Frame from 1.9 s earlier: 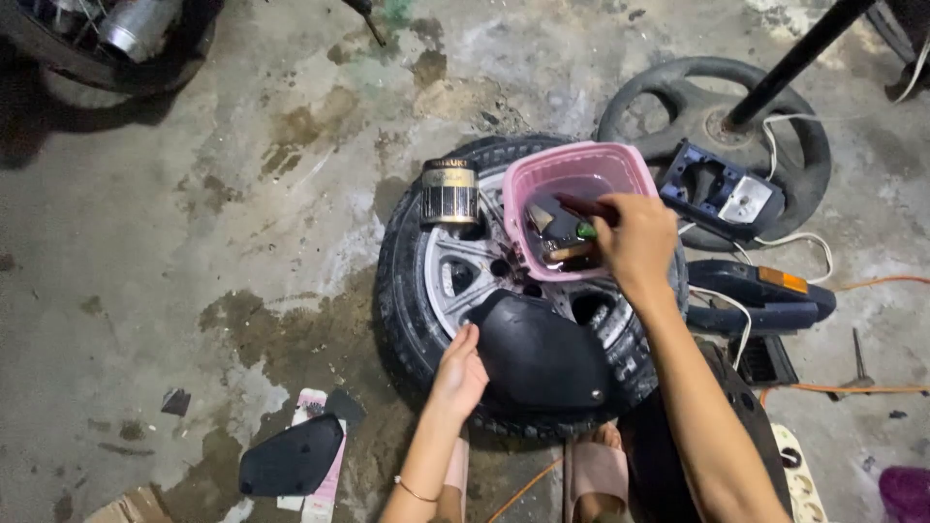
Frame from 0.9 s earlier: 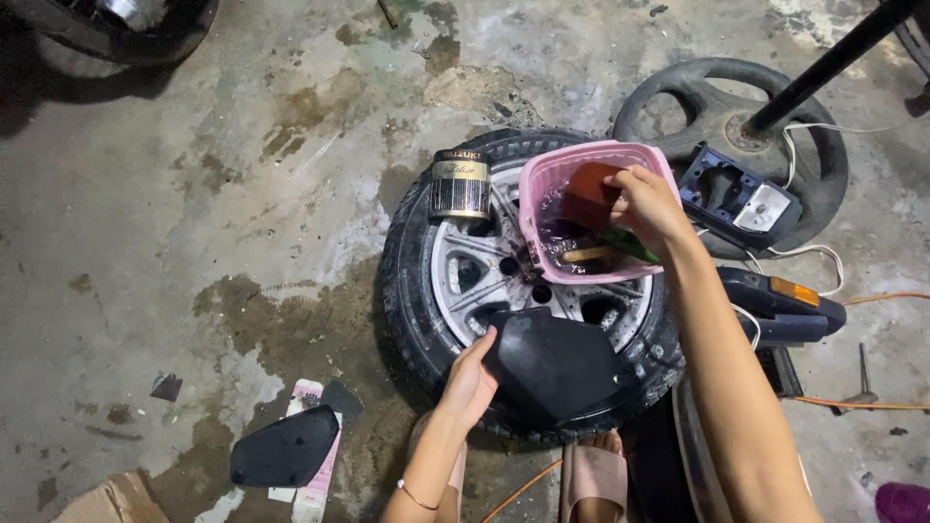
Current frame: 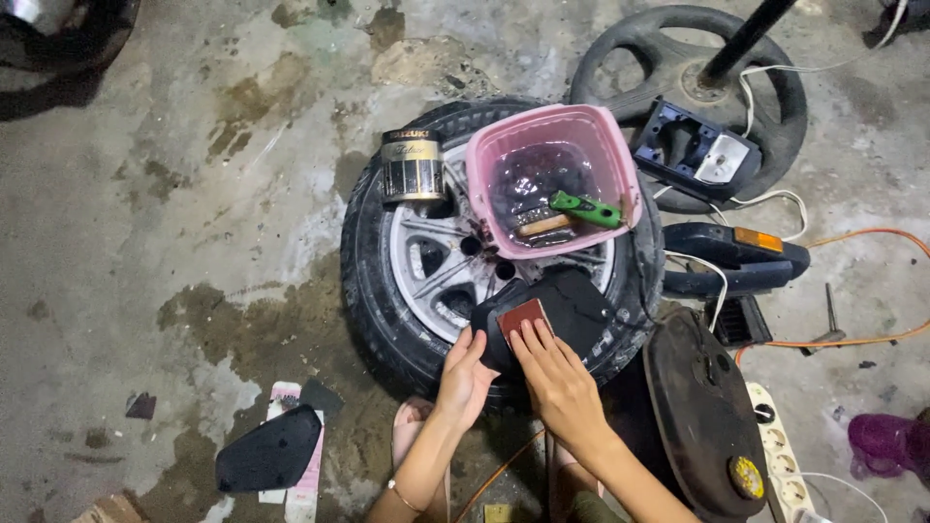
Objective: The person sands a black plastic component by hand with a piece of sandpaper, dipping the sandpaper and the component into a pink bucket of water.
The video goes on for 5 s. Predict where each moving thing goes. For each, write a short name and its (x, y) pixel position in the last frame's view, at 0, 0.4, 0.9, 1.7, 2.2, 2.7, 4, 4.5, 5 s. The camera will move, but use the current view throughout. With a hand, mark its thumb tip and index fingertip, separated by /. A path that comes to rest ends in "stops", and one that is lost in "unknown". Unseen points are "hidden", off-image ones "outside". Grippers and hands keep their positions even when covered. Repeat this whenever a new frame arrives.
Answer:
black plastic side cover: (546, 320) (540, 320) (535, 331) (533, 332) (536, 335) (526, 327) (550, 334) (555, 351) (562, 349)
reddish-brown sandpaper: (523, 321) (537, 307) (586, 283) (583, 282) (568, 296) (530, 323) (532, 340) (595, 296) (596, 289)
left hand: (482, 336)/(471, 321) (484, 336)/(491, 316) (488, 335)/(497, 318) (488, 336)/(497, 318) (489, 341)/(496, 333) (467, 312)/(486, 299) (500, 346)/(508, 319) (528, 366)/(524, 374) (532, 377)/(523, 357)
right hand: (539, 364)/(513, 336) (551, 352)/(530, 318) (594, 322)/(583, 283) (591, 319)/(580, 282) (578, 334)/(570, 303) (516, 361)/(520, 341) (533, 383)/(522, 350) (609, 319)/(599, 295) (617, 311)/(601, 291)

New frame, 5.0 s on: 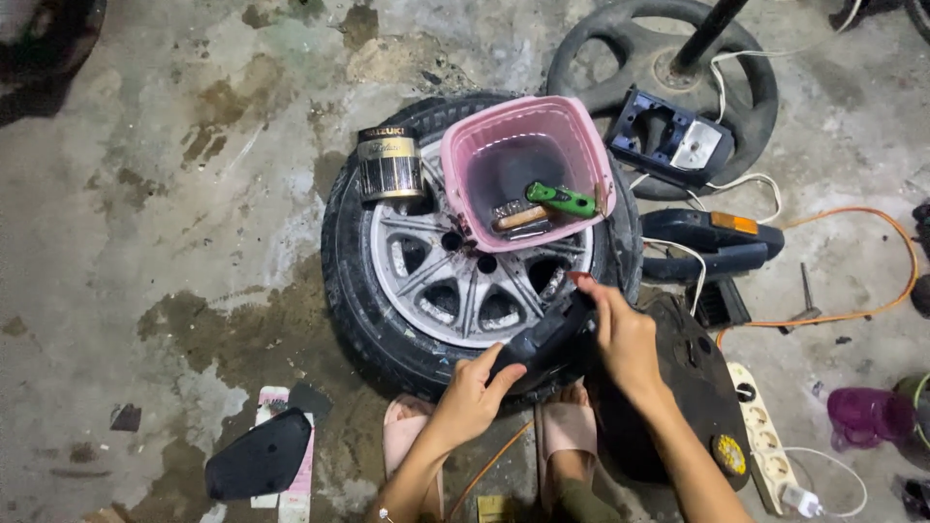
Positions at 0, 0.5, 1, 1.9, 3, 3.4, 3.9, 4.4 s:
reddish-brown sandpaper: (580, 279) (571, 285) (566, 296) (561, 305) (534, 312) (526, 310) (533, 316) (509, 316)
left hand: (519, 368)/(511, 349) (521, 369)/(520, 352) (518, 368)/(514, 359) (513, 356)/(518, 335) (523, 360)/(522, 358) (522, 346)/(523, 351) (538, 372)/(523, 373) (502, 345)/(510, 342)
right hand: (600, 299)/(584, 281) (597, 300)/(573, 285) (584, 320)/(567, 306) (590, 339)/(571, 314) (551, 337)/(535, 317) (527, 335)/(518, 328) (550, 343)/(532, 329) (532, 328)/(516, 326)

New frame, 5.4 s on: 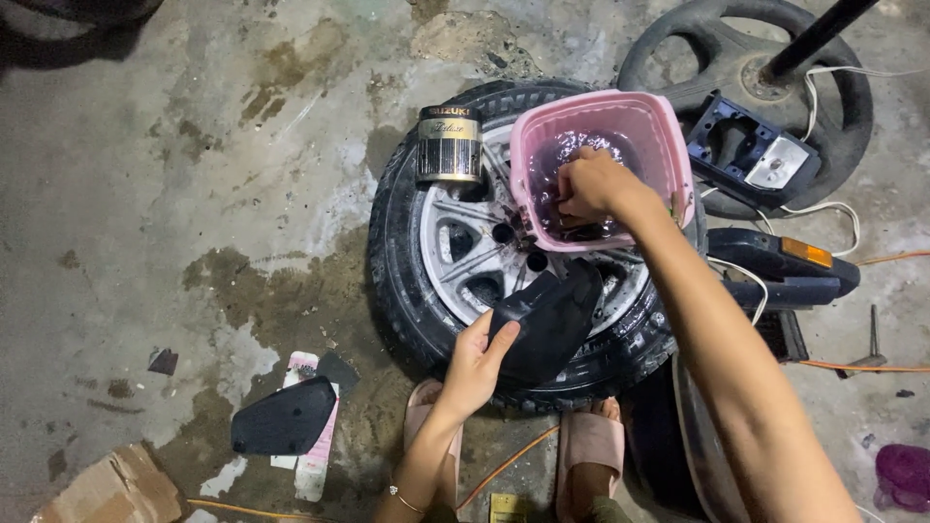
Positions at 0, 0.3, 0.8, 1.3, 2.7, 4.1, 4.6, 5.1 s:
black plastic side cover: (548, 323) (550, 321) (556, 320) (562, 313) (584, 335) (570, 332) (572, 327) (579, 329)
reddish-brown sandpaper: (562, 215) (559, 195) (563, 219) (596, 210) hidden (608, 312) (610, 341) (622, 320)
left hand: (512, 320)/(524, 324) (517, 318)/(528, 324) (518, 324)/(530, 320) (528, 328)/(539, 310) (581, 352)/(568, 356) (526, 346)/(534, 350) (537, 347)/(544, 355) (541, 350)/(547, 357)
right hand: (561, 212)/(562, 197) (563, 212)/(571, 202) (567, 237)/(569, 202) (605, 224)/(596, 196) (601, 312)/(589, 289) (611, 300)/(592, 302) (602, 321)/(578, 322) (621, 303)/(602, 303)

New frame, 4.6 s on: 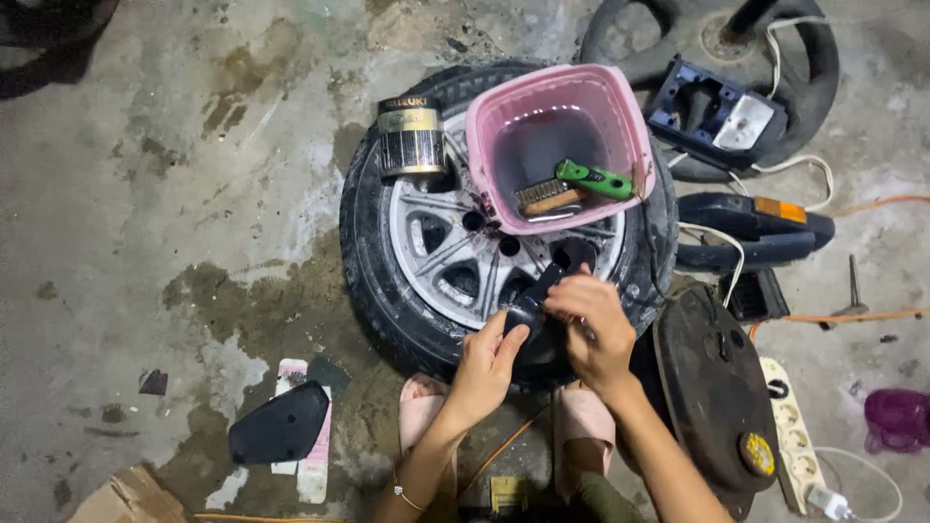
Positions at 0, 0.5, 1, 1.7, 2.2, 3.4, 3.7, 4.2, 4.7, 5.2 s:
black plastic side cover: (546, 308) (553, 309) (551, 312) (559, 309) (557, 309) (543, 308) (538, 309) (560, 320) (565, 326) (567, 323)
reddish-brown sandpaper: (578, 318) (590, 296) (584, 287) (585, 295) (585, 300) (573, 277) (561, 290) (579, 309) (594, 288) (604, 287)
left hand: (513, 331)/(521, 338) (517, 334)/(525, 340) (514, 333)/(520, 343) (533, 339)/(518, 351) (528, 342)/(512, 354) (495, 331)/(504, 321) (497, 332)/(501, 316) (526, 360)/(529, 347) stops
right hand: (570, 299)/(545, 302) (588, 279)/(569, 281) (583, 273)/(567, 277) (583, 312)/(565, 312) (599, 300)/(578, 288) (579, 257)/(586, 257) (568, 270)/(570, 270) (582, 287)/(586, 285) (602, 270)/(600, 269) (609, 270)/(604, 268)

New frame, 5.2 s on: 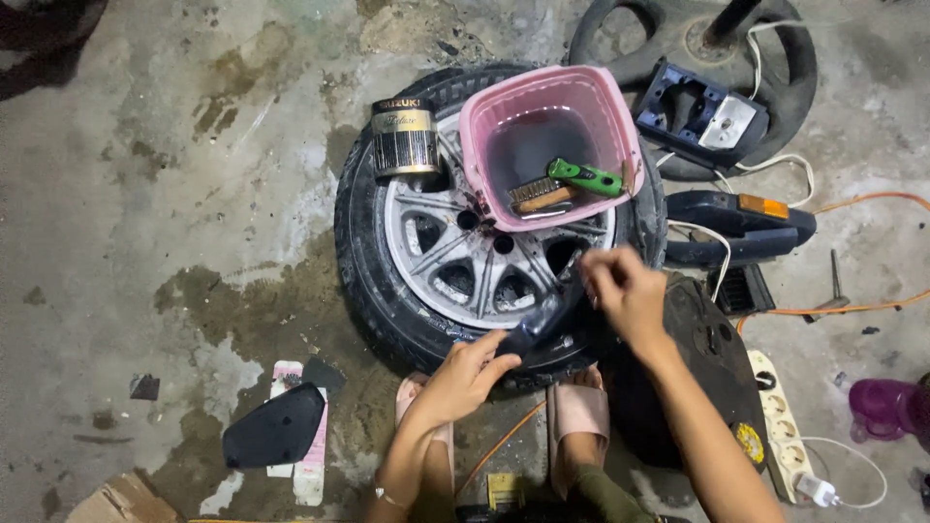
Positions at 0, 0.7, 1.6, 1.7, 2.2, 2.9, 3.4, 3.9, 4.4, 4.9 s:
black plastic side cover: (554, 315) (561, 322) (569, 303) (568, 299) (570, 312) (579, 292) (576, 313) (572, 309) (580, 297) (577, 309)
reddish-brown sandpaper: (590, 280) (585, 277) (597, 325) (591, 336) (598, 283) (570, 330) (593, 290) (577, 306) (564, 329) (590, 296)
left hand: (516, 357)/(518, 340) (516, 363)/(510, 362) (575, 364)/(562, 346) (569, 359)/(557, 345) (567, 384)/(566, 355) (561, 363)/(561, 325) (558, 361)/(561, 350) stops
right hand: (595, 264)/(590, 261) (584, 257)/(585, 255) (604, 300)/(607, 304) (599, 312)/(605, 318) (609, 265)/(617, 265) (563, 311)/(575, 297) (583, 269)/(590, 261) (574, 286)/(572, 281) (562, 311)/(555, 307) (594, 279)/(588, 277)

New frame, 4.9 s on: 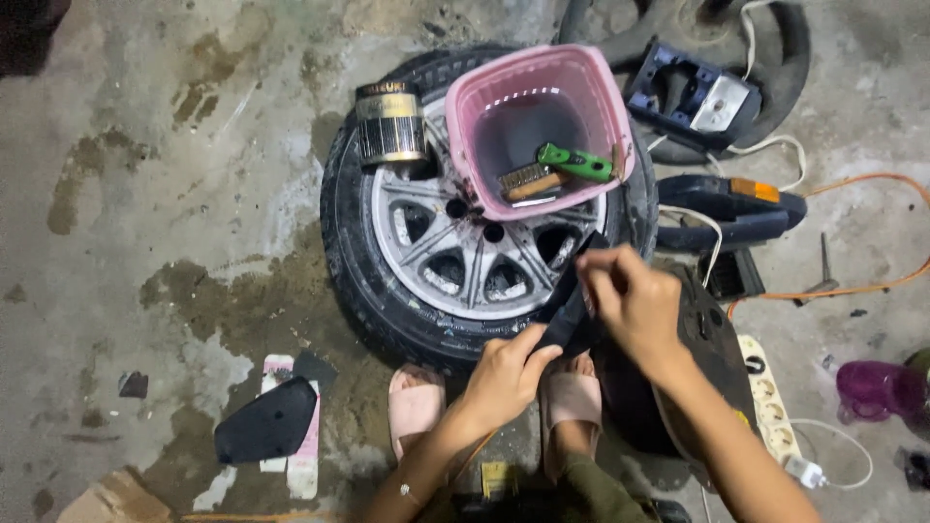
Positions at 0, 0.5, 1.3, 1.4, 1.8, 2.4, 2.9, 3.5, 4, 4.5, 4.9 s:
black plastic side cover: (574, 298) (575, 295) (579, 281) (586, 277) (571, 281) (547, 263) (538, 271) (519, 284) (506, 280) (506, 276) (515, 273)
reddish-brown sandpaper: (587, 285) (589, 288) (694, 287) (693, 280) (680, 284) (650, 283) (638, 272) (527, 290) (500, 306) (505, 268) hidden
left hand: (556, 348)/(555, 338) (561, 347)/(553, 333) (535, 376)/(536, 355) (534, 385)/(532, 354) (500, 354)/(510, 334) (465, 296)/(474, 282) (471, 294)/(480, 277) (454, 291)/(461, 284) (444, 296)/(451, 291) (453, 295)/(457, 291) (462, 291)/(465, 284)
right hand: (591, 268)/(585, 265) (592, 268)/(593, 262) (703, 256)/(694, 285) (705, 260)/(687, 263) (675, 279)/(673, 257) (642, 271)/(651, 239) (637, 267)/(659, 227) (493, 329)/(523, 269) (499, 325)/(498, 282) (510, 283)/(501, 254) (502, 324)/(477, 298)

